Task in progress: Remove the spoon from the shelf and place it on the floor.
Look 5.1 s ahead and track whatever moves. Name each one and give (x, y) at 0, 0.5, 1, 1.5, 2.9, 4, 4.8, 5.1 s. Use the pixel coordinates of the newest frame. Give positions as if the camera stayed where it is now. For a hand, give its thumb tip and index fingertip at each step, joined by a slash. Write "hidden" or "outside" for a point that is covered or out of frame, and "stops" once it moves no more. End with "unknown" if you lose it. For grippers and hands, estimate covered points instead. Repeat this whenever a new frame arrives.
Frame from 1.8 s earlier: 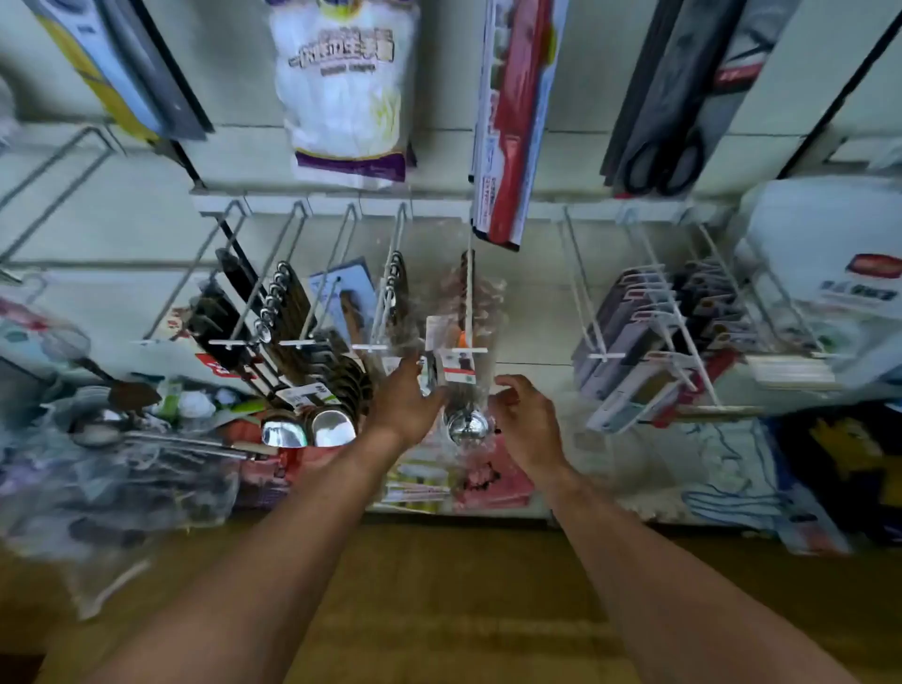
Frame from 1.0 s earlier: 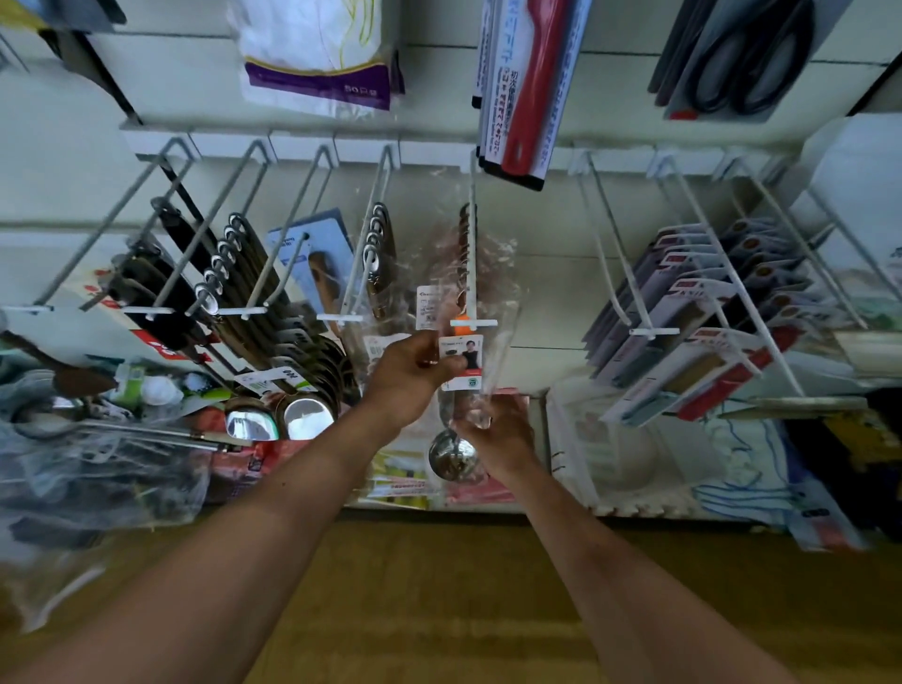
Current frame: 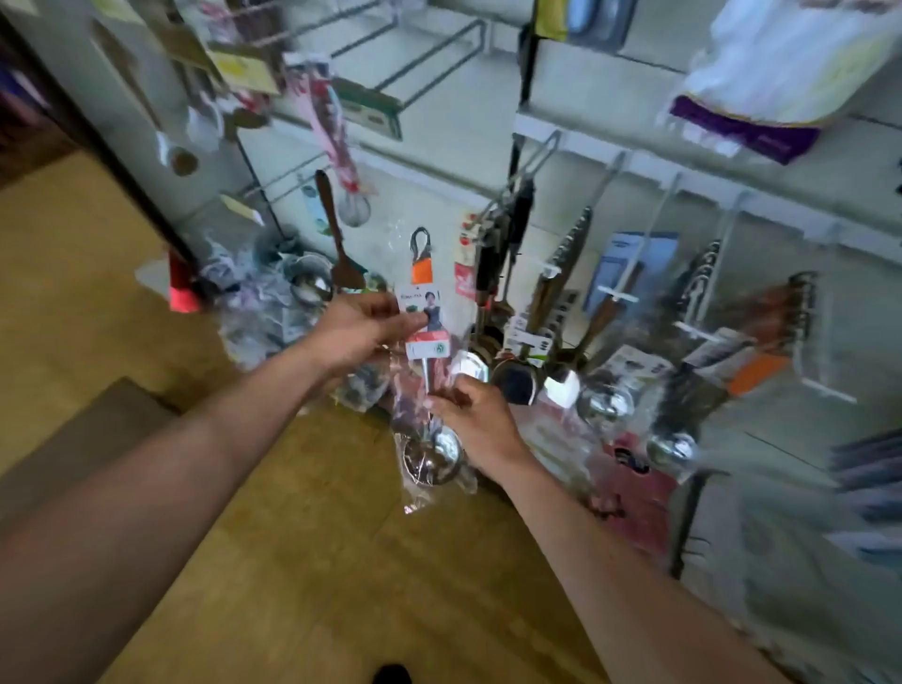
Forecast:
bagged steel ladle with orange handle: (427, 360) (248, 357) outside outside outside outside (31, 508) (37, 508)
left hand: (427, 321)/(423, 314) (232, 314)/(234, 304) outside outside outside outside (3, 491)/outside outside
right hand: (423, 401)/(431, 406) (250, 371)/(255, 368) outside outside outside outside (27, 501)/(42, 494) (5, 450)/(35, 430)

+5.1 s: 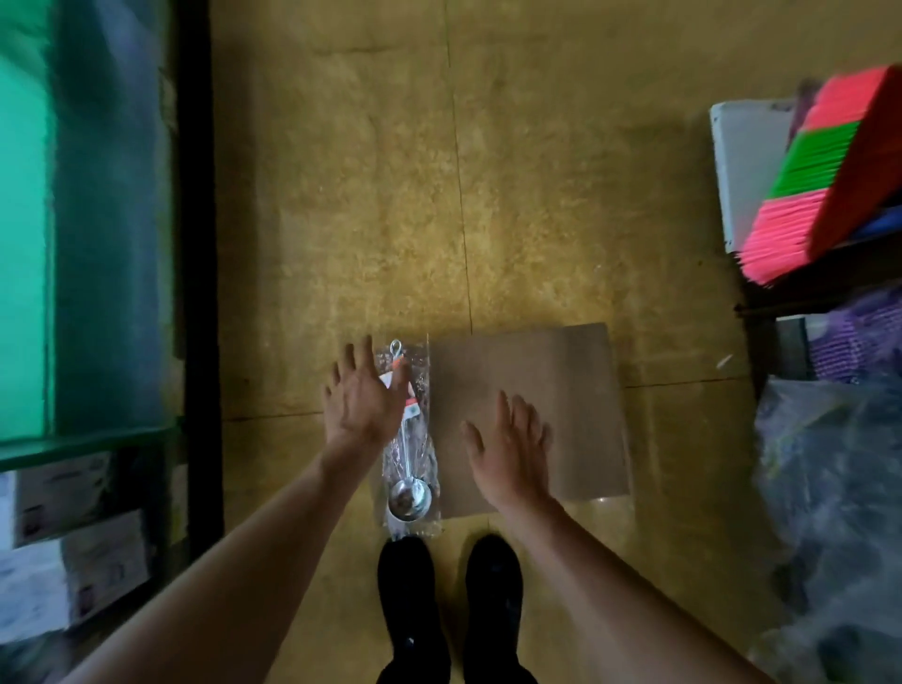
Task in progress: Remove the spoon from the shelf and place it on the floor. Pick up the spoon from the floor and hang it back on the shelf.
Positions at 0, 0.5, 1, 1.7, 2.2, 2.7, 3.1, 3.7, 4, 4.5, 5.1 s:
left hand: (403, 357)/(362, 333) (781, 198)/(685, 64) unknown
right hand: (467, 419)/(502, 389) (781, 240)/(854, 186) unknown

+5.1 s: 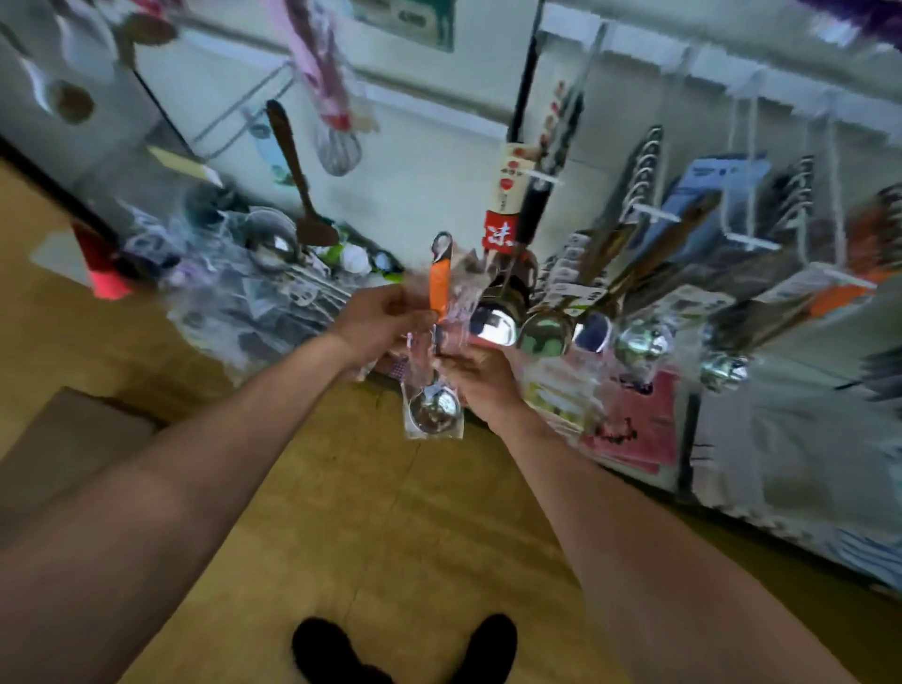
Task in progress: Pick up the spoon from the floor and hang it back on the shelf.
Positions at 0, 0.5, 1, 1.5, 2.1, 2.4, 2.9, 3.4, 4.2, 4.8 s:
bagged steel ladle with orange handle: (437, 336) (86, 331) outside outside outside outside outside outside stops
left hand: (435, 319)/(435, 307) (75, 316)/(85, 302) outside outside outside outside outside outside outside (79, 256)/(115, 206)
right hand: (432, 364)/(433, 356) (137, 362)/(142, 352) outside outside outside outside outside/(5, 539) outside outside (135, 266)/(203, 227)

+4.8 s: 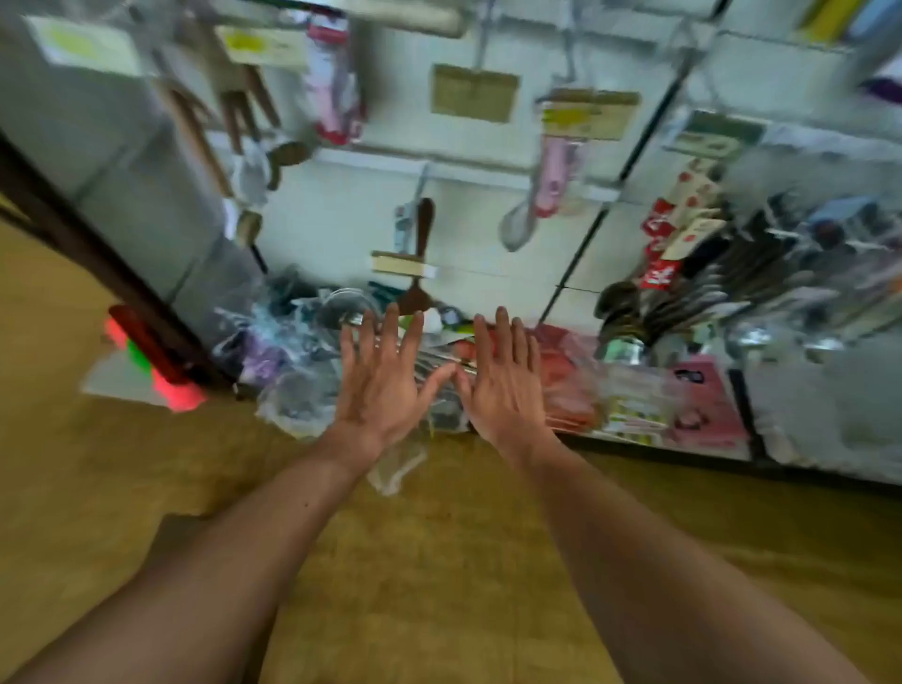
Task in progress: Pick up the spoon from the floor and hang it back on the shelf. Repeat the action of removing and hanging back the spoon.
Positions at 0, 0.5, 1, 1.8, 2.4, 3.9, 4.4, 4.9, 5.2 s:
bagged steel ladle with orange handle: hidden (894, 298) (894, 298) (872, 301) outside (344, 424) (66, 536) outside outside
left hand: (452, 359)/(415, 314) outside/(860, 331) outside (886, 305)/(857, 293) outside (334, 406)/(323, 394) (30, 531)/(12, 528) outside outside
right hand: (454, 359)/(484, 317) outside outside (862, 312)/(871, 311) (862, 360)/(894, 354) (353, 443)/(355, 438) (121, 539)/(123, 533) outside outside

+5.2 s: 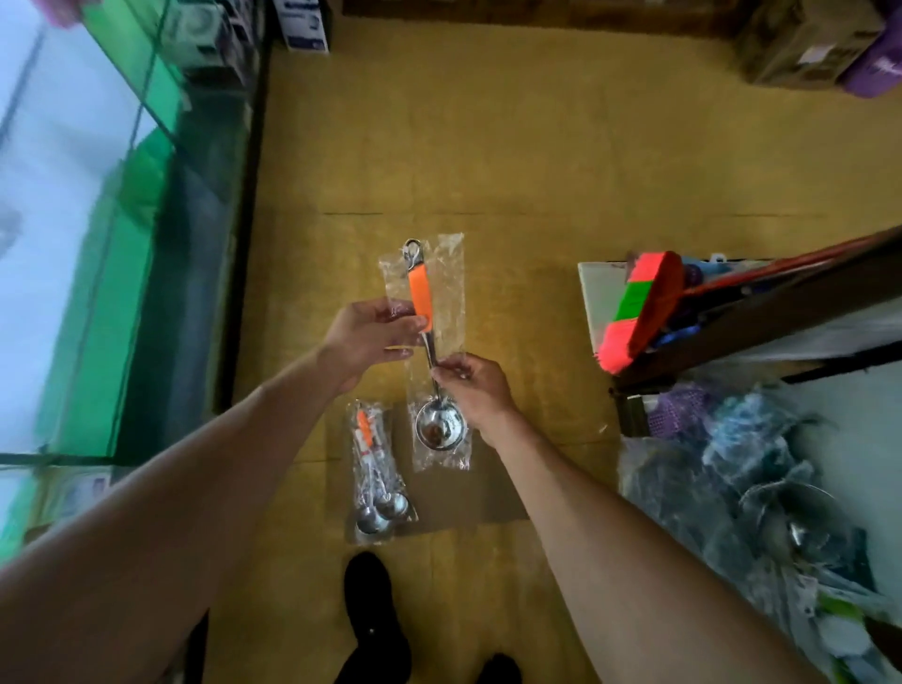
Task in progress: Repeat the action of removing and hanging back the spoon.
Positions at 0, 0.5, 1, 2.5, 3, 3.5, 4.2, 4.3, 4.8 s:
bagged steel ladle with orange handle: (428, 348) (381, 424) (374, 461) (382, 462) stops
left hand: (422, 326)/(416, 321) (368, 406)/(366, 406) (363, 442)/(355, 450) outside unknown
right hand: (433, 375)/(433, 370) (385, 439)/(390, 433) (381, 468)/(385, 466) outside unknown

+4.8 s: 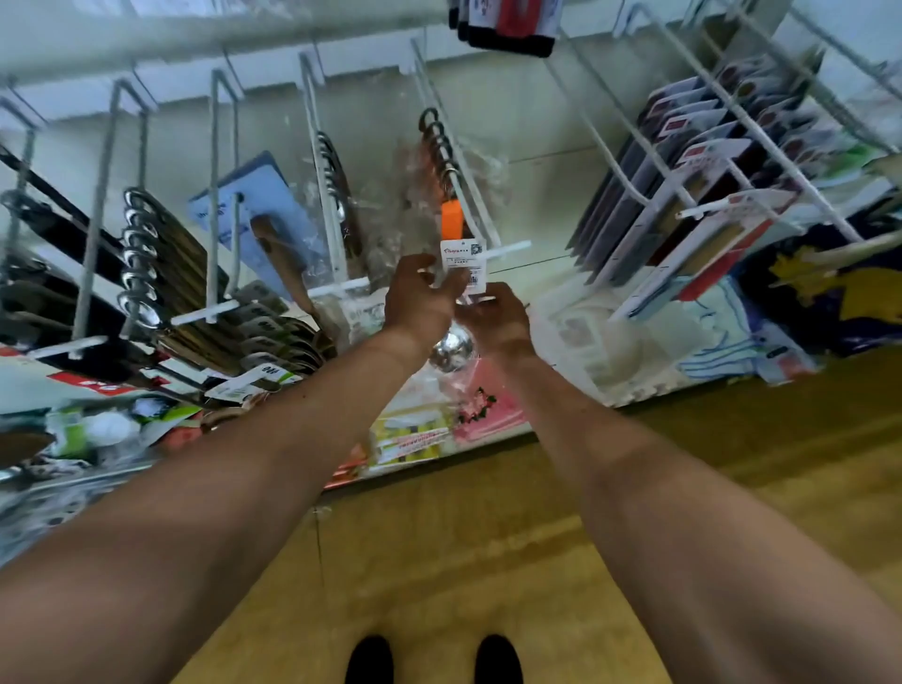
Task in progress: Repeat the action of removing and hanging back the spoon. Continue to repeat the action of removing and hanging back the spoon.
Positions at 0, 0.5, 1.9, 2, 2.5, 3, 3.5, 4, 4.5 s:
bagged steel ladle with orange handle: (452, 282) (454, 306) outside outside outside outside outside outside outside
left hand: (472, 268)/(444, 266) (447, 300)/(419, 279) outside outside unknown
right hand: (452, 306)/(468, 296) (452, 355)/(454, 346) outside outside outside outside outside outside outside

